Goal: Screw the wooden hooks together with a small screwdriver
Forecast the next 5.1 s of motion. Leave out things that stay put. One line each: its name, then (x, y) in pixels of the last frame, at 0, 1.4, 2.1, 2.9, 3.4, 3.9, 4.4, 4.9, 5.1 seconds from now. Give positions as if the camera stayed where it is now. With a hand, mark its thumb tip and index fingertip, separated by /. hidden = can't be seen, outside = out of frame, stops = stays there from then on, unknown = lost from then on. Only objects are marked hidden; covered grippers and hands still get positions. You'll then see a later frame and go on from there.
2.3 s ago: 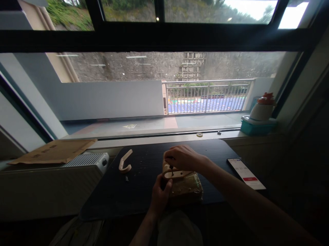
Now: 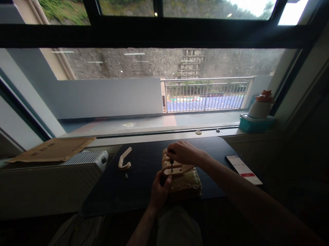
left hand: (171, 176)/(169, 173) (170, 177)/(169, 174) (170, 176)/(166, 169) (168, 175)/(166, 168) (168, 175)/(164, 167) (169, 173)/(166, 166) (171, 175)/(171, 168) stops
right hand: (168, 154)/(170, 155) (168, 155)/(169, 155) (170, 154)/(170, 157) (170, 158)/(169, 159) (170, 158)/(168, 159) (170, 154)/(172, 156) (170, 155)/(173, 157) (169, 156)/(171, 157) (169, 161)/(172, 161)

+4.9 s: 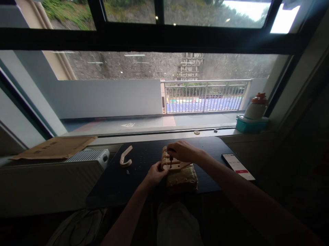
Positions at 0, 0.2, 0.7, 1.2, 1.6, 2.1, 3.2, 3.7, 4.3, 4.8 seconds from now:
left hand: (169, 171)/(168, 165) (171, 172)/(168, 166) (174, 177)/(168, 165) (172, 171)/(169, 165) stops

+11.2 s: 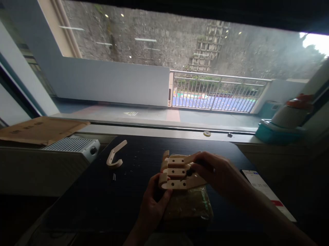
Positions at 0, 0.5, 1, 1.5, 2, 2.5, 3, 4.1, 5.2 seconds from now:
small black-handled screwdriver: (194, 167) (178, 171) (176, 171) (176, 169) (173, 175) (174, 175) (172, 176) (174, 176) (174, 178)
joined wooden hook rack: (179, 173) (178, 173) (177, 174) (176, 174) (172, 175) (180, 179) stops
right hand: (194, 165)/(194, 166) (180, 168)/(182, 173) (177, 168)/(179, 174) (176, 161)/(179, 164) (171, 166)/(175, 171) (172, 170)/(172, 168) (168, 167)/(173, 166) (171, 166)/(174, 167) (173, 174)/(170, 169)

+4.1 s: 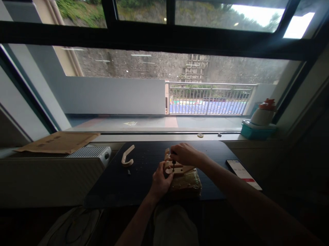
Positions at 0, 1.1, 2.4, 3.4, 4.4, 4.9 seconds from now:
small black-handled screwdriver: (174, 162) (174, 163) (173, 163) (174, 164) (183, 151) (196, 157)
right hand: (171, 155)/(173, 157) (172, 159)/(170, 158) (169, 159)/(170, 157) (174, 160)/(173, 161) (186, 151)/(187, 153) (202, 158)/(200, 156)

